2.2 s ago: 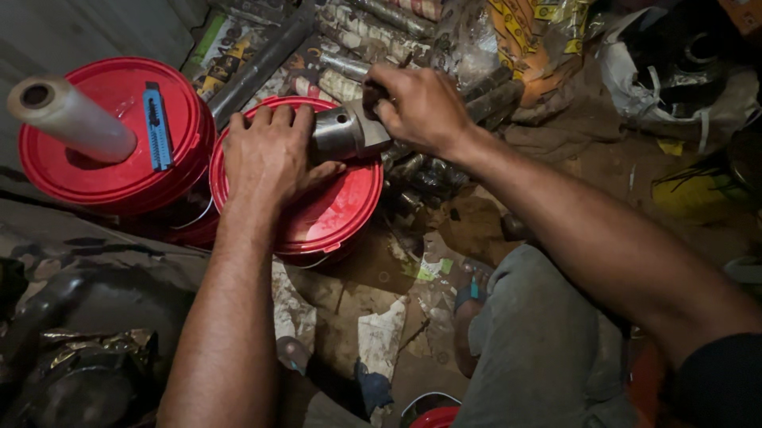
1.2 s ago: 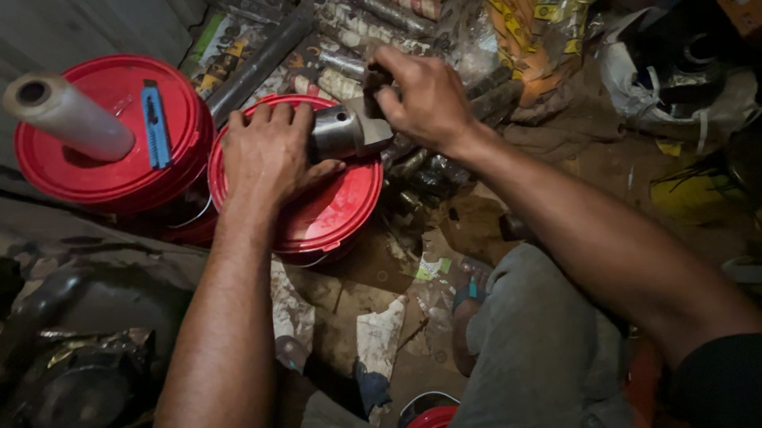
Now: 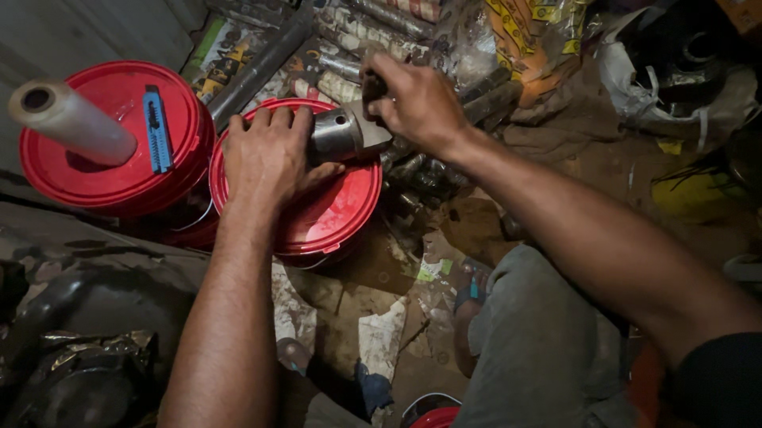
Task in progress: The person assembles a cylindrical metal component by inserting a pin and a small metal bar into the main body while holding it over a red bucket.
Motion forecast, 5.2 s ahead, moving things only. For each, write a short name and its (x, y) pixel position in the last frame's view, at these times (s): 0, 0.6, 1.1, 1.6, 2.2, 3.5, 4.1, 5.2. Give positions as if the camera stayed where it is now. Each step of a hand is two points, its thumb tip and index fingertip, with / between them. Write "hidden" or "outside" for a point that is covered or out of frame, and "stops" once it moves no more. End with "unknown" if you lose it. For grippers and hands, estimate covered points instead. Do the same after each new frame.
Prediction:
small dark curled piece: (373, 89) (371, 99) stops
right hand: (383, 94)/(373, 68) (387, 99)/(367, 82) (370, 117)/(340, 65) (368, 116)/(346, 83) (371, 113)/(357, 84) (377, 103)/(362, 81) stops

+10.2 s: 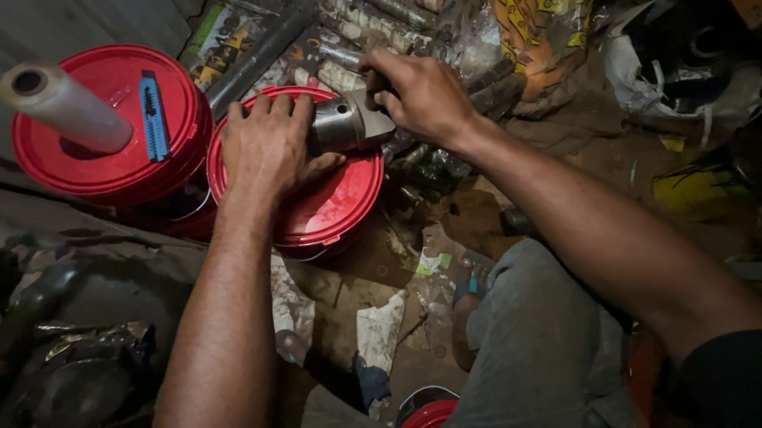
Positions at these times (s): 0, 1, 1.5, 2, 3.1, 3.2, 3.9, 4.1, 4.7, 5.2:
left hand: (338, 168)/(301, 104) (338, 166)/(304, 101) (339, 164)/(301, 97) (337, 168)/(300, 103) (338, 166)/(305, 90) (334, 164)/(301, 103) (340, 167)/(304, 88) (337, 166)/(302, 94) stops

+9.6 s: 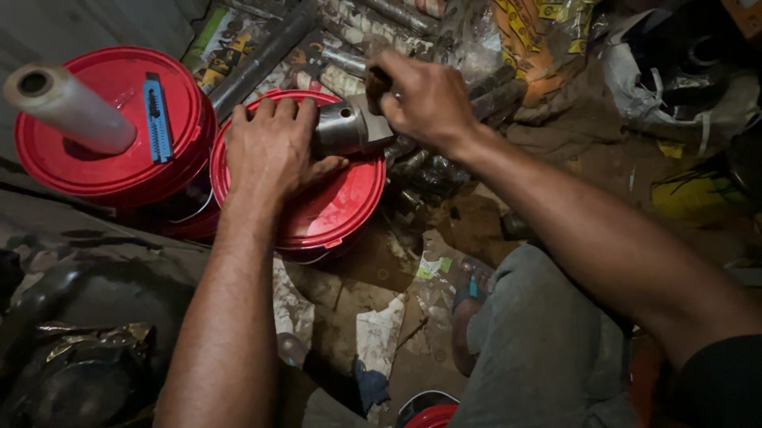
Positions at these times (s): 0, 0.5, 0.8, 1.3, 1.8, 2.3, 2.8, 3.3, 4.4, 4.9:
small dark curled piece: (377, 87) (376, 91) (379, 92) (381, 89) (381, 92) (381, 101) stops
right hand: (389, 86)/(379, 70) (389, 96)/(375, 69) (374, 108)/(369, 73) (366, 109)/(373, 73) (366, 99)/(365, 75) (372, 99)/(360, 82) (374, 95)/(366, 88) (369, 86)/(364, 79) (380, 87)/(369, 78) (382, 83)/(372, 80)

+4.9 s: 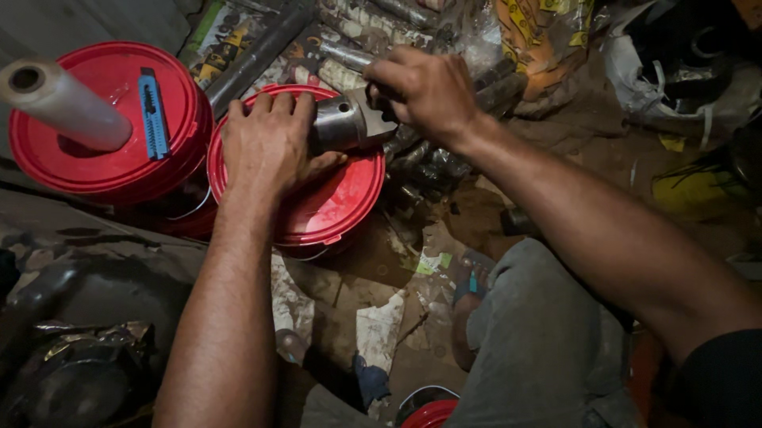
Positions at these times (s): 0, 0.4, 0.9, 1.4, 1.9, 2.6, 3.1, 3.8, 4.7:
small dark curled piece: (381, 97) (381, 93) (385, 88) (385, 84) (385, 85) (379, 82) stops
right hand: (381, 77)/(371, 74) (376, 86)/(372, 75) (380, 96)/(381, 49) (378, 97)/(374, 80) (382, 90)/(377, 80) (367, 106)/(375, 62) (372, 95)/(382, 71) (377, 92)/(374, 53) (384, 72)/(378, 49)

